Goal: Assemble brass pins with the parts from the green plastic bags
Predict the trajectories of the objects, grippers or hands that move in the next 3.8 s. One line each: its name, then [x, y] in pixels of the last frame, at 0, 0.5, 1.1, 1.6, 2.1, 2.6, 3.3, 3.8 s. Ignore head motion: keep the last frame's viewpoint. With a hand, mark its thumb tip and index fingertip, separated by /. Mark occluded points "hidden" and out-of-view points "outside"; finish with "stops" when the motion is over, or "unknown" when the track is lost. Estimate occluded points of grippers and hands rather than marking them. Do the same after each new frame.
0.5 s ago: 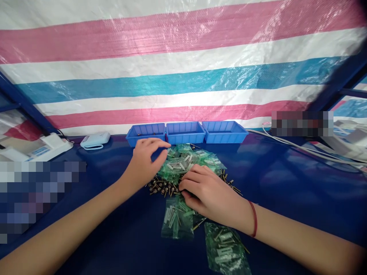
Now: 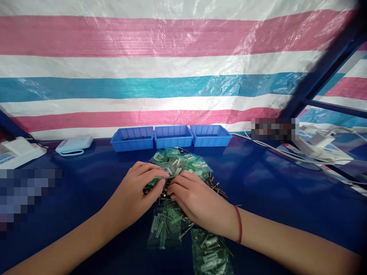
brass pin with fitting: hidden [170, 183] [174, 184] [157, 147] hidden hidden hidden hidden
left hand: [161, 180]/[168, 179] [166, 183]/[170, 183] [167, 184]/[172, 184] [156, 151]/[157, 148] [161, 170]/[165, 161] [164, 173]/[168, 171] [172, 182]/[177, 178] [171, 179]/[175, 178]
right hand: [173, 195]/[170, 198] [177, 186]/[170, 187] [179, 187]/[172, 182] [179, 185]/[174, 176] [169, 194]/[167, 195] [170, 192]/[170, 194] [181, 179]/[178, 176] [180, 175]/[177, 172]

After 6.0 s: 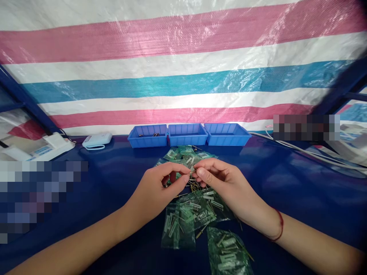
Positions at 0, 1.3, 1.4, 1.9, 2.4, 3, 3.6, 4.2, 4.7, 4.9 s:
brass pin with fitting: [193, 173] [158, 117] [156, 118] hidden hidden hidden hidden hidden hidden hidden
brass pin with fitting: hidden hidden hidden [182, 176] [187, 177] [188, 174] [190, 176] hidden hidden hidden
brass pin with fitting: hidden hidden hidden hidden hidden hidden hidden hidden [179, 189] [184, 180]
left hand: [186, 176]/[190, 175] [159, 122]/[158, 122] [156, 121]/[156, 121] [173, 164]/[179, 161] [186, 184]/[189, 175] [182, 177]/[185, 177] [185, 180]/[186, 179] [159, 134]/[161, 128] [170, 163]/[177, 163] [175, 176]/[184, 172]
right hand: [197, 171]/[194, 171] [188, 181]/[178, 184] [187, 181]/[180, 182] [187, 174]/[184, 177] [187, 176]/[184, 179] [190, 179]/[187, 169] [189, 181]/[197, 170] [182, 192]/[176, 194] [182, 190]/[179, 191] [187, 182]/[185, 181]

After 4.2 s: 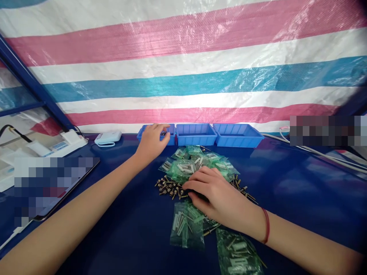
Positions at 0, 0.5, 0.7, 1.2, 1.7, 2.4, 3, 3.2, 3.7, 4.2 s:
brass pin with fitting: hidden [188, 188] [194, 180] [200, 176] [203, 178] hidden hidden hidden hidden hidden
left hand: [168, 133]/[170, 127] [180, 163]/[187, 162] [185, 175]/[194, 172] [192, 178]/[196, 178] [200, 177]/[205, 178] [179, 152]/[183, 147] [185, 172]/[191, 171] [186, 174]/[192, 172] [191, 178]/[195, 177] [189, 177]/[192, 177]
right hand: [191, 191]/[185, 193] [191, 189]/[188, 190] [197, 182]/[195, 181] [201, 178]/[202, 174] [204, 182]/[205, 166] [187, 194]/[177, 192] [191, 191]/[190, 193] [199, 178]/[194, 176] stops

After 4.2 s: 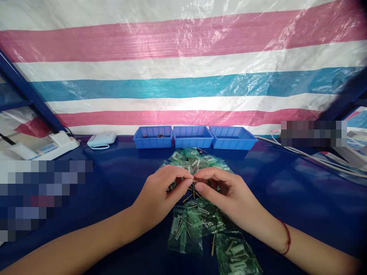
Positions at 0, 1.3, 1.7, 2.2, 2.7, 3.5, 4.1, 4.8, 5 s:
small green bag of metal sleeves: [186, 231] [186, 231] [186, 231] [186, 231] [186, 231] [186, 231] [186, 231] [187, 217] [185, 192]
small green bag of metal sleeves: [237, 255] [237, 255] [237, 255] [237, 255] [237, 255] [237, 255] [237, 255] [224, 210] [212, 192]
heap of green bags and brass pins: [194, 165] [194, 165] [194, 165] [194, 165] [194, 165] [194, 165] [194, 165] [199, 177] [196, 169]
left hand: [188, 181]/[191, 181] [165, 143]/[170, 138] [173, 168]/[181, 166] [179, 176]/[186, 178] [179, 177]/[188, 179] [186, 182]/[190, 181] [184, 172]/[186, 172] [197, 252]/[202, 188] [193, 205]/[191, 170]
right hand: [197, 183]/[193, 179] [193, 190]/[183, 189] [183, 189]/[181, 193] [190, 193]/[184, 193] [193, 191]/[186, 190] [199, 186]/[192, 185] [199, 183]/[197, 171] [221, 229]/[212, 175] [207, 206]/[202, 167]

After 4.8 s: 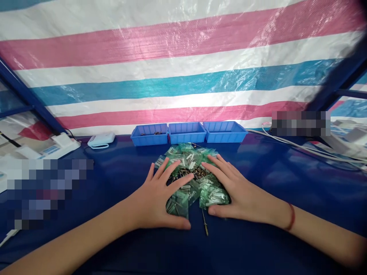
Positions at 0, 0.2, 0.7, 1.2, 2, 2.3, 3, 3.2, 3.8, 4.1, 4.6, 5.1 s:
small green bag of metal sleeves: [179, 201] [178, 181] [175, 183] [173, 190] stops
small green bag of metal sleeves: [213, 195] [203, 180] [206, 185] [210, 192] stops
heap of green bags and brass pins: [191, 168] [189, 161] [188, 161] [190, 169] stops
long brass pin: [205, 224] [205, 224] [205, 224] [205, 224] [205, 212] [187, 165] [185, 145] [187, 149] [190, 147] [192, 148] [167, 122] hidden
left hand: [187, 229]/[193, 176] [185, 191]/[184, 162] [177, 179]/[177, 159] [139, 157]/[145, 153] [161, 200]/[165, 196] [188, 158]/[191, 162] [186, 149]/[186, 141] [186, 152]/[188, 149] [185, 150]/[188, 148] [188, 152]/[192, 151] [167, 126]/[169, 124] [174, 145]/[179, 141]
right hand: [210, 211]/[202, 165] [198, 192]/[194, 158] [208, 164]/[203, 166] [206, 166]/[201, 161] [207, 211]/[205, 213] [186, 173]/[188, 166] [187, 151]/[186, 148] [189, 151]/[186, 149] [191, 151]/[188, 148] [194, 152]/[189, 147] [202, 153]/[193, 149] [201, 173]/[200, 177]

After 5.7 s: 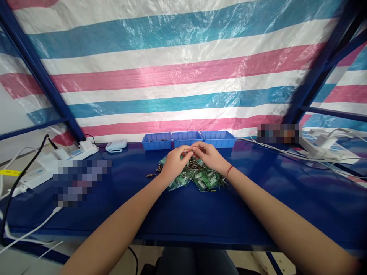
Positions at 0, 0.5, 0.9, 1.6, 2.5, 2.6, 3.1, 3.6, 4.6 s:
brass pin with fitting: hidden hidden hidden [200, 164] [194, 149] [194, 149] [195, 149] [196, 149] hidden
left hand: [191, 153]/[194, 149] [186, 150]/[189, 149] [187, 146]/[190, 147] [169, 137]/[169, 134] [193, 155]/[195, 149] [193, 153]/[195, 150] [192, 151]/[195, 150] [195, 149]/[198, 148] [174, 140]/[176, 138]
right hand: [192, 148]/[191, 151] [190, 146]/[189, 152] [190, 148]/[191, 143] [205, 168]/[201, 167] [197, 149]/[194, 148] [197, 147]/[194, 148] [196, 149]/[195, 145] [196, 151]/[192, 143] [201, 168]/[199, 168]

